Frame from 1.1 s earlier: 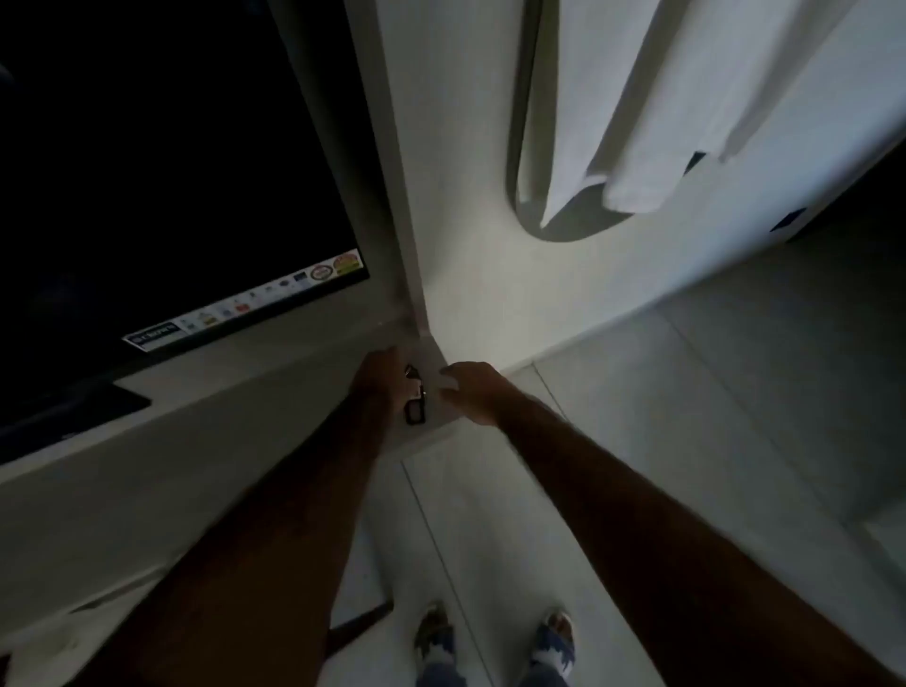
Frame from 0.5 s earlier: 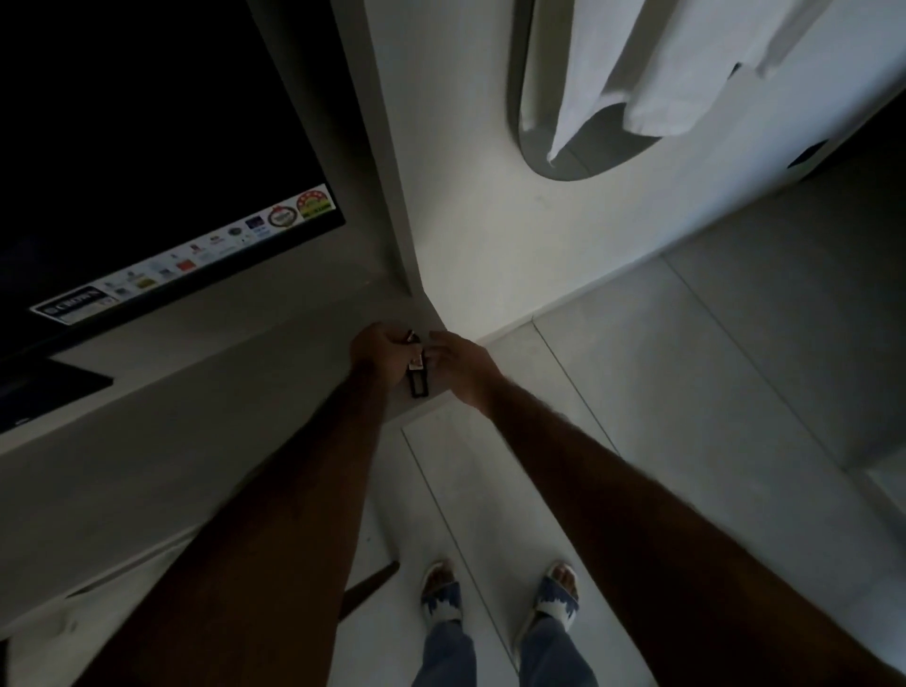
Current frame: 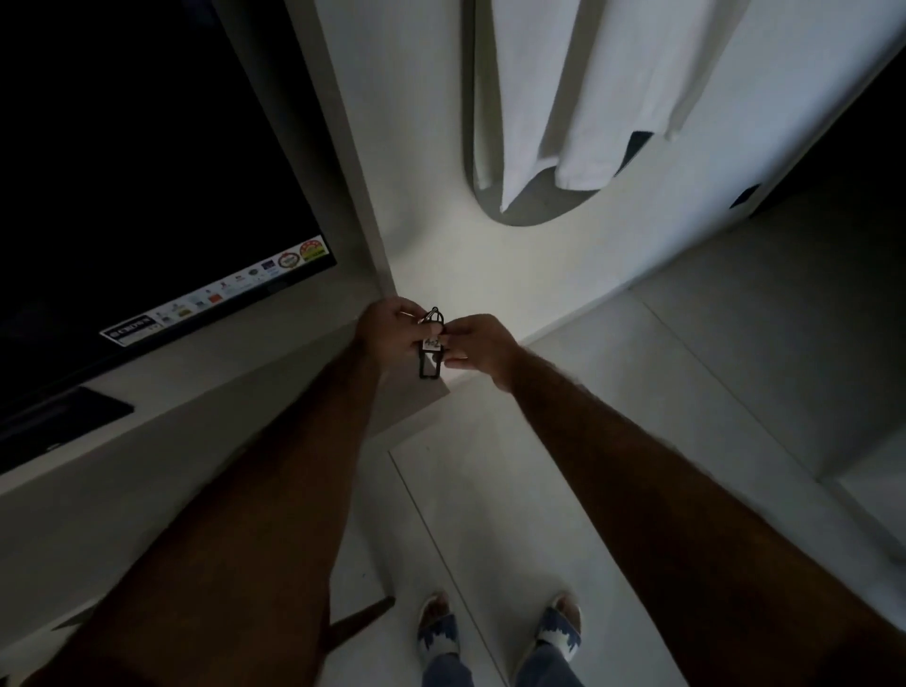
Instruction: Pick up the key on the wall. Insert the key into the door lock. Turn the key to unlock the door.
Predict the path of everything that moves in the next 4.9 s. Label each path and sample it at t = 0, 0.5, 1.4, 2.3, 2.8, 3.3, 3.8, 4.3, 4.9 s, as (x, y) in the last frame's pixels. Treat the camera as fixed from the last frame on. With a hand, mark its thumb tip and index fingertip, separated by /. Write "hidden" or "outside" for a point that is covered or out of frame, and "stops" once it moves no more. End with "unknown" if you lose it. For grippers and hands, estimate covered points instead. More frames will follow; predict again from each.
key with black rectangular keychain: (430, 344) (603, 234) outside outside outside outside outside outside outside
left hand: (439, 336)/(427, 323) (611, 224)/(591, 197) outside outside outside outside outside outside outside
right hand: (445, 343)/(442, 345) (616, 235)/(603, 229) outside outside outside outside outside outside outside

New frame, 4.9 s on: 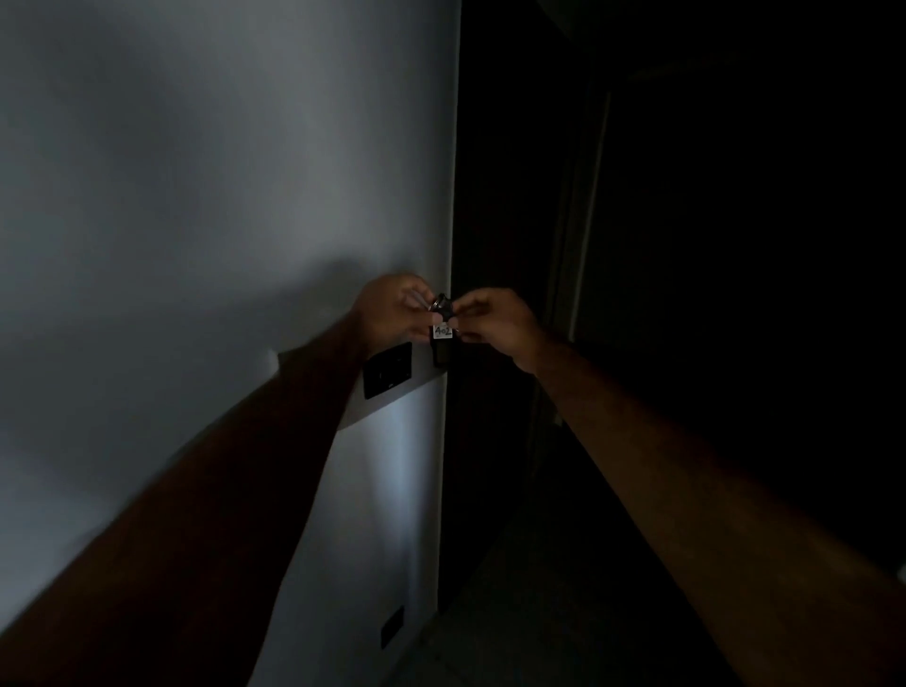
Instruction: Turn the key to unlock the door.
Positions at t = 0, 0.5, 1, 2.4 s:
key with black rectangular keychain: (442, 331) (423, 318) (407, 313) (402, 339)
left hand: (433, 324)/(429, 307) (414, 313)/(414, 301) (400, 307)/(395, 298) (373, 286)/(352, 249)
right hand: (454, 328)/(457, 316) (431, 314)/(428, 297) (413, 304)/(412, 288) (407, 332)/(397, 323)

